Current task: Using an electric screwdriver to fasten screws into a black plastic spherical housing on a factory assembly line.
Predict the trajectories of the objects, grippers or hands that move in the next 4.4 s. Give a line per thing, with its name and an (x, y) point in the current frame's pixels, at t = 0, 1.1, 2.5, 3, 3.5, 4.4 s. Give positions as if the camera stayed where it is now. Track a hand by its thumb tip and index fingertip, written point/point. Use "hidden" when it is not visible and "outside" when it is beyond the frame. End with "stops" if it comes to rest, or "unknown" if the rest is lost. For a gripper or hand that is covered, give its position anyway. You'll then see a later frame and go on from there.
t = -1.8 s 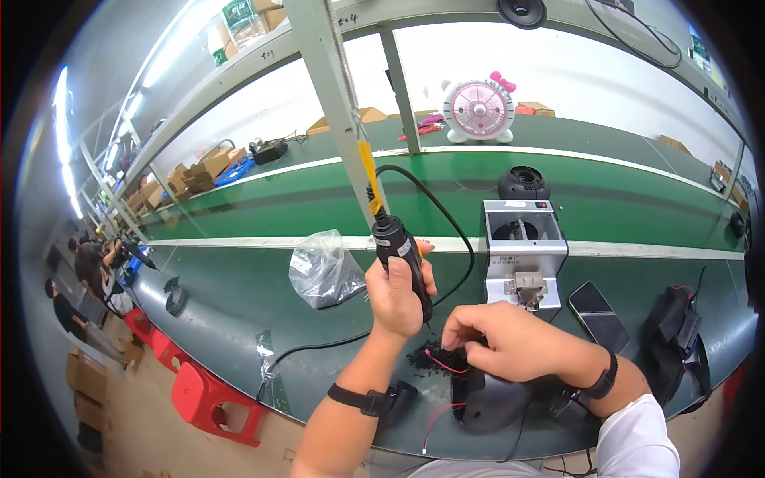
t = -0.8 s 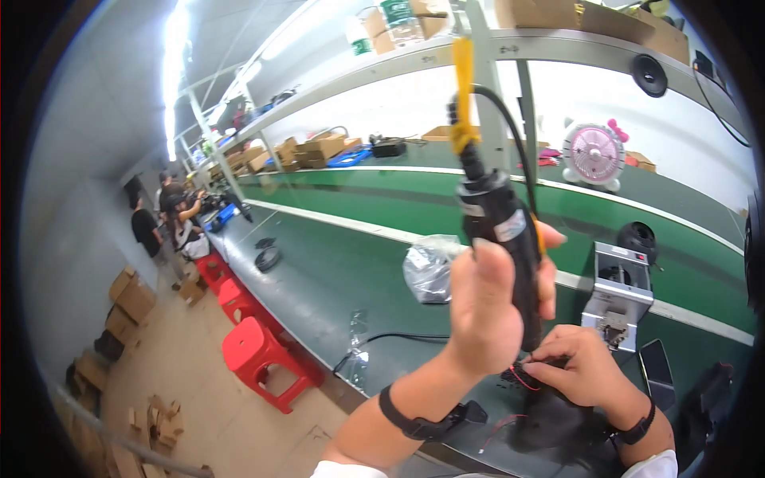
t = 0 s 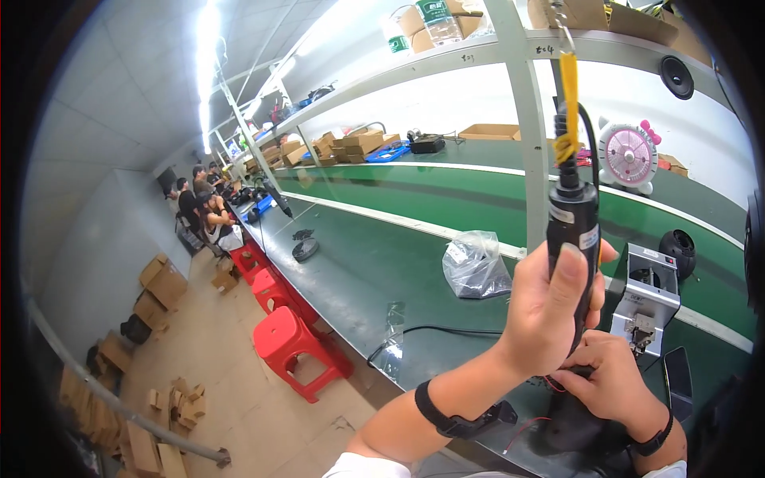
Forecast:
black electric screwdriver: (574, 257) (634, 323) (631, 231) (608, 199) stops
black spherical plastic housing: (582, 424) hidden (574, 425) (575, 410) (546, 407) (405, 255)
left hand: (561, 246)/(604, 252) (623, 344)/(634, 339) (651, 233)/(646, 249) (571, 454)/(560, 408) (512, 466)/(506, 415) (393, 236)/(379, 244)
right hand: (559, 379)/(561, 368) (551, 365)/(553, 355) (574, 363)/(575, 362) (577, 356)/(587, 367) (569, 366)/(550, 363) (498, 435)/(501, 424)

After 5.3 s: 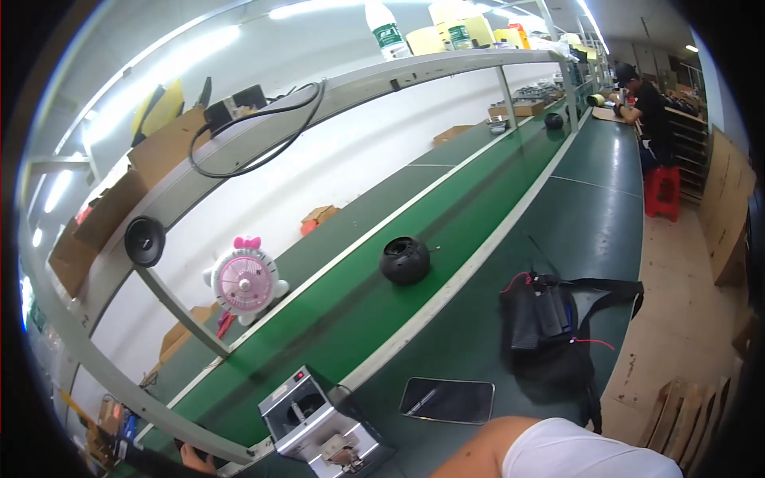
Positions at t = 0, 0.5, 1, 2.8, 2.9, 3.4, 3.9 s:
black spherical plastic housing: (206, 452) (186, 473) outside stops
left hand: (197, 464)/(177, 445) outside/(195, 477) outside outside outside outside outside

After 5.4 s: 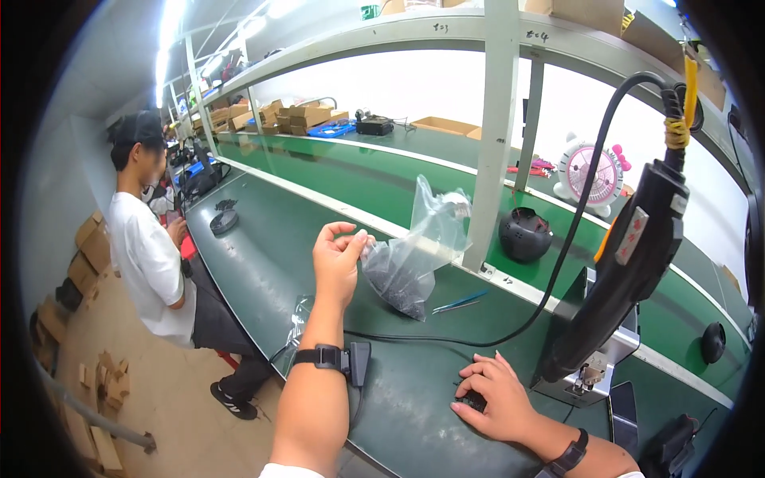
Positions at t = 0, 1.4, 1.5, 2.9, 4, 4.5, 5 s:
clear plastic bag of screws: (415, 253) (390, 237) (383, 234) (399, 255) (398, 257) (388, 255) (400, 254)
left hand: (363, 234)/(352, 227) (380, 236)/(380, 233) (370, 233)/(371, 230) (408, 260)/(396, 274) (450, 290)/(432, 256) (450, 271)/(428, 230) (442, 286)/(429, 261)
right hand: (456, 408)/(463, 396) (457, 408)/(464, 396) (457, 408)/(464, 396) (459, 407)/(466, 396) (464, 410)/(471, 397) (468, 406)/(477, 393) (470, 403)/(478, 390)

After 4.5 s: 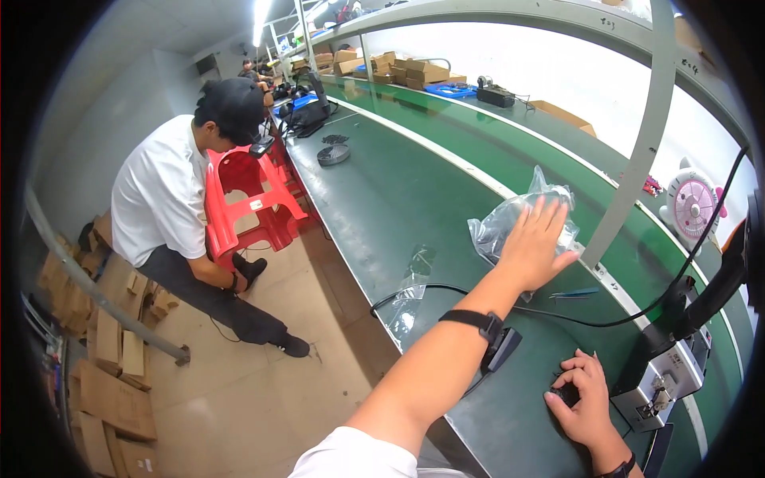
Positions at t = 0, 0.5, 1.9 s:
left hand: (572, 260)/(560, 214) (554, 273)/(546, 245) (553, 275)/(545, 247)

